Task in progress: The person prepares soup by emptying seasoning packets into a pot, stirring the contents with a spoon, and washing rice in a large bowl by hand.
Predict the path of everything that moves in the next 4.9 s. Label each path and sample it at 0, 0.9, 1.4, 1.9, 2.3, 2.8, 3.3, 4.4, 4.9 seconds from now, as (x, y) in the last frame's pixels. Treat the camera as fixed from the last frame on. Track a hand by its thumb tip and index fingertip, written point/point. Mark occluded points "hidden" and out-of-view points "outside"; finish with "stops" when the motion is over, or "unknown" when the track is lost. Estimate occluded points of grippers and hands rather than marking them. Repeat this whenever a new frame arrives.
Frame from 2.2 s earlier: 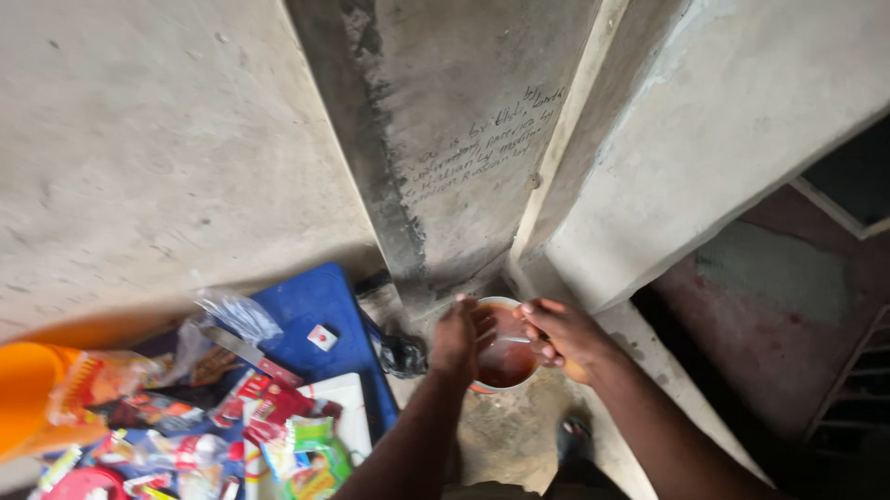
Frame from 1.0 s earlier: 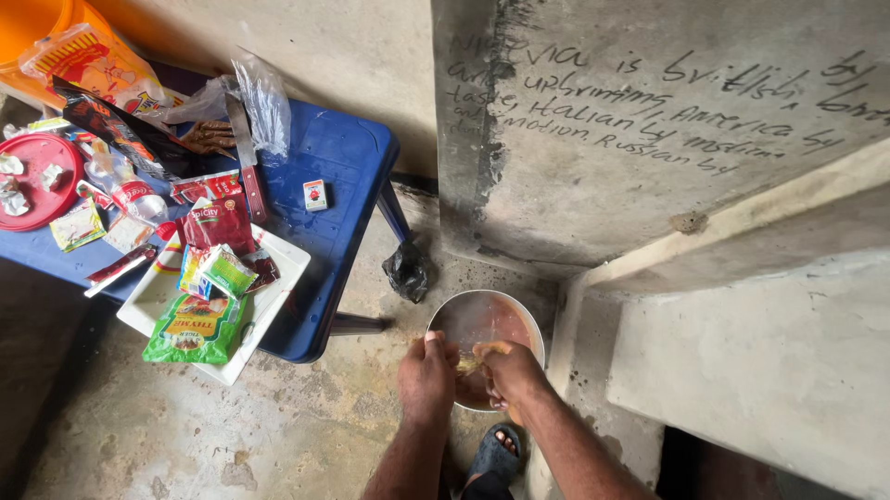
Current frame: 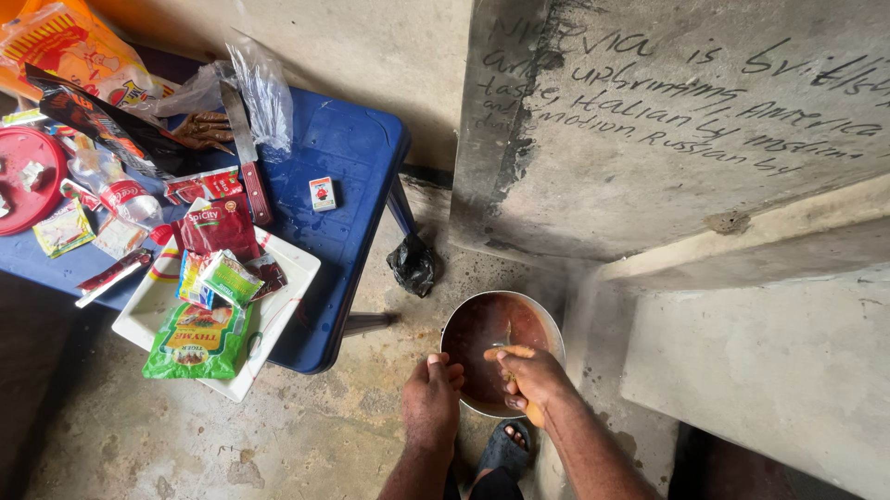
left hand: (431, 356)/(447, 359) (436, 360)/(452, 363) (442, 361)/(455, 362) (431, 365)/(448, 368) (430, 363)/(449, 366) (438, 357)/(455, 360) (434, 356)/(451, 358) (429, 373)/(450, 376) (440, 336)/(458, 344)
right hand: (500, 355)/(488, 356) (529, 331)/(516, 356) (528, 345)/(514, 352) (505, 324)/(495, 352) (499, 348)/(497, 347) (529, 333)/(514, 352) (514, 337)/(501, 357) (506, 354)/(512, 330) (515, 342)/(527, 311)

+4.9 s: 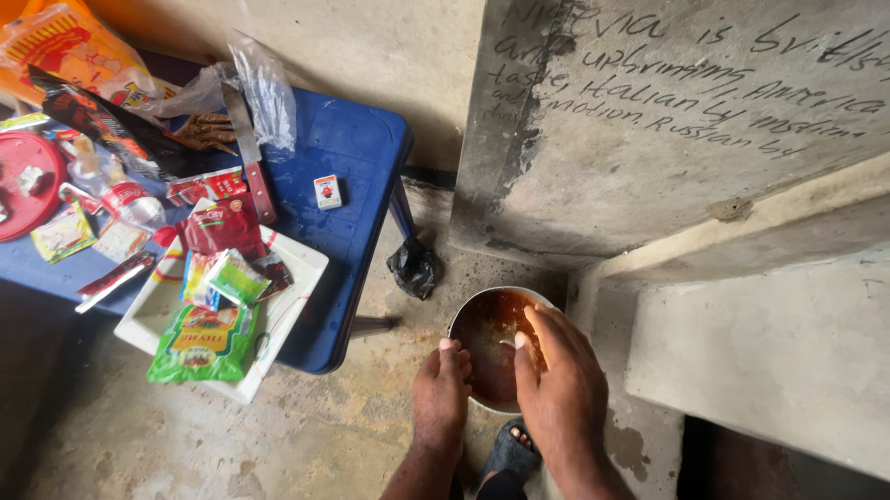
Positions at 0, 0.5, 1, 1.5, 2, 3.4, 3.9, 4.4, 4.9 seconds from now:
left hand: (445, 345)/(463, 352) (447, 340)/(453, 349) (440, 350)/(444, 358) (421, 379)/(444, 382) outside/(332, 482) outside outside outside outside
right hand: (524, 349)/(537, 315) (489, 347)/(498, 342) (492, 399)/(501, 336) (497, 431)/(507, 400) (523, 415)/(481, 420) outside outside outside outside

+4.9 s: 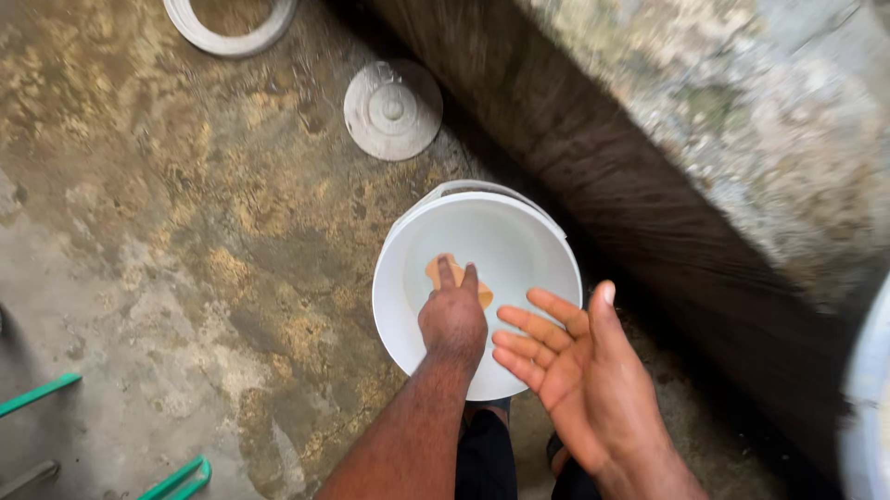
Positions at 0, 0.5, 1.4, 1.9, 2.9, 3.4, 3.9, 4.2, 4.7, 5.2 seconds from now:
orange plastic cup: (456, 282) (532, 290) outside outside outside outside (779, 412) (705, 419) outside hidden
left hand: (466, 306)/(467, 262) (520, 298)/(506, 274) outside outside outside/(883, 285) outside/(875, 277) (714, 399)/(701, 355) (633, 409)/(616, 371) outside/(851, 416) unknown
right hand: (612, 280)/(528, 299) (637, 266)/(555, 280) outside/(886, 267) (835, 267)/(785, 259) (761, 282)/(730, 287) (829, 259)/(780, 271) (787, 393)/(792, 339) (728, 371)/(719, 331) outside outside

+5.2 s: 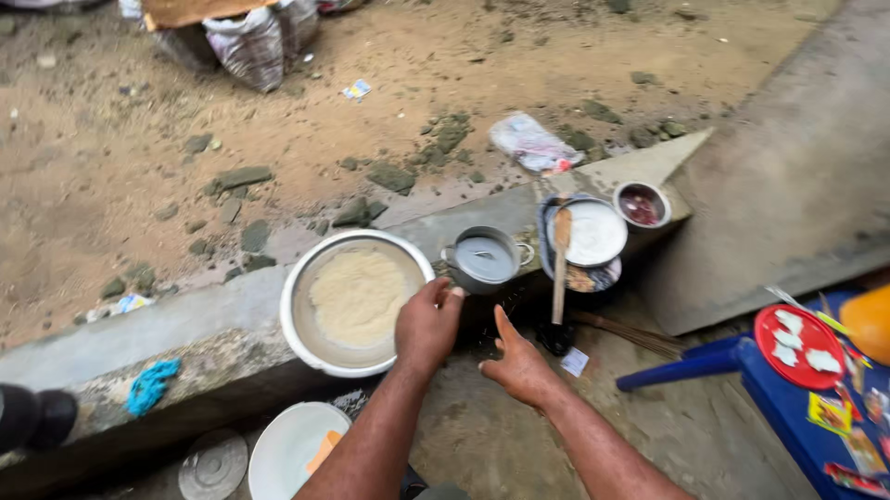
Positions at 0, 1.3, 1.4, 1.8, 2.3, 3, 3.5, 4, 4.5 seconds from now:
left hand: (453, 290)/(439, 279) outside outside outside outside outside (873, 426)/(858, 408) outside outside
right hand: (480, 361)/(499, 300) outside outside outside outside outside outside outside outside

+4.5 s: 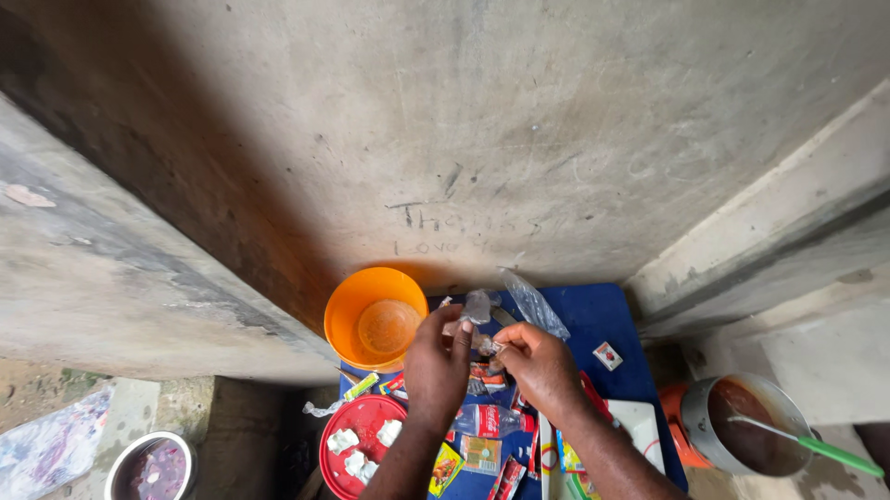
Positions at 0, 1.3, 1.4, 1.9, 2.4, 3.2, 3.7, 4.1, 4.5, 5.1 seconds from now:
knife with red-brown handle: (505, 318) (505, 318) (505, 318) (505, 318) (505, 318) (505, 318) (505, 318) (505, 318) (517, 322) (543, 332)
small knotted clear seasoning bag: (484, 344) (541, 337) (534, 332) (528, 326) (531, 332) (510, 323) (517, 335) (511, 337) (518, 313) (472, 294)
left hand: (467, 325)/(459, 314) (531, 322)/(524, 332) (532, 327)/(526, 337) (522, 314)/(513, 323) (517, 306)/(506, 320) (525, 324)/(511, 334) (524, 337)/(530, 352) (513, 342)/(524, 341) (530, 326)/(533, 327) (487, 303)/(490, 299)
right hand: (502, 349)/(497, 338) (553, 340)/(552, 344) (552, 344)/(542, 347) (548, 326)/(556, 335) (543, 329)/(532, 329) (528, 338)/(523, 347) (524, 340)/(516, 336) (548, 332)/(541, 334) (548, 355)/(553, 346) (598, 373)/(595, 372)

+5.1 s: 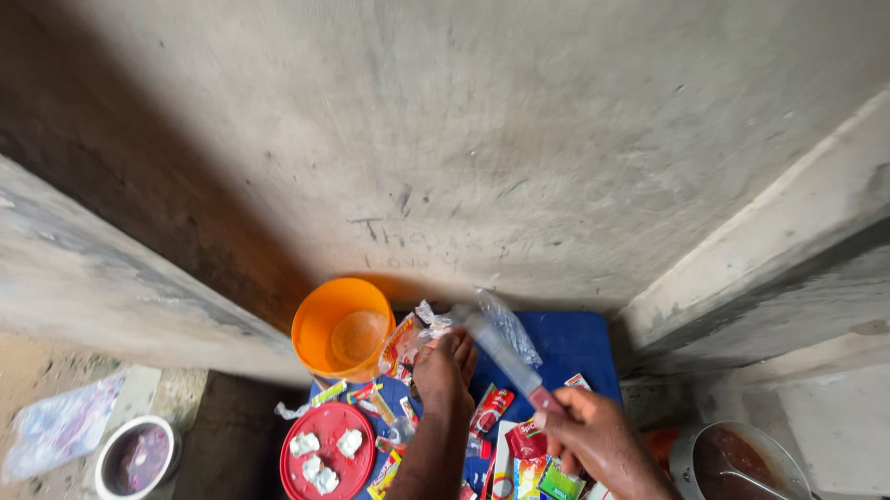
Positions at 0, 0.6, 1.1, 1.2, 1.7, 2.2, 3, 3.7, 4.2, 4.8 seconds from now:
knife with red-brown handle: (515, 368) (498, 402) (486, 402) (503, 369) (516, 383) (484, 362) stops
small knotted clear seasoning bag: (435, 322) (447, 325) (438, 342) (442, 352) (447, 370) (466, 378) (544, 410) (770, 452) (744, 440) (762, 439)
left hand: (449, 334)/(454, 329) (457, 338)/(462, 337) (447, 361)/(450, 364) (455, 377)/(453, 379) (448, 383)/(455, 386) (463, 392)/(472, 398) (547, 405)/(550, 412) (759, 458)/(754, 463) (746, 456)/(741, 460) (762, 456)/(753, 459)
right hand: (539, 418)/(539, 417) (497, 444)/(509, 461) (489, 445)/(503, 460) (507, 406)/(515, 423) (521, 418)/(520, 428) (493, 404)/(482, 375) (563, 439)/(554, 421) outside (771, 484)/(768, 480) (768, 475)/(769, 471)

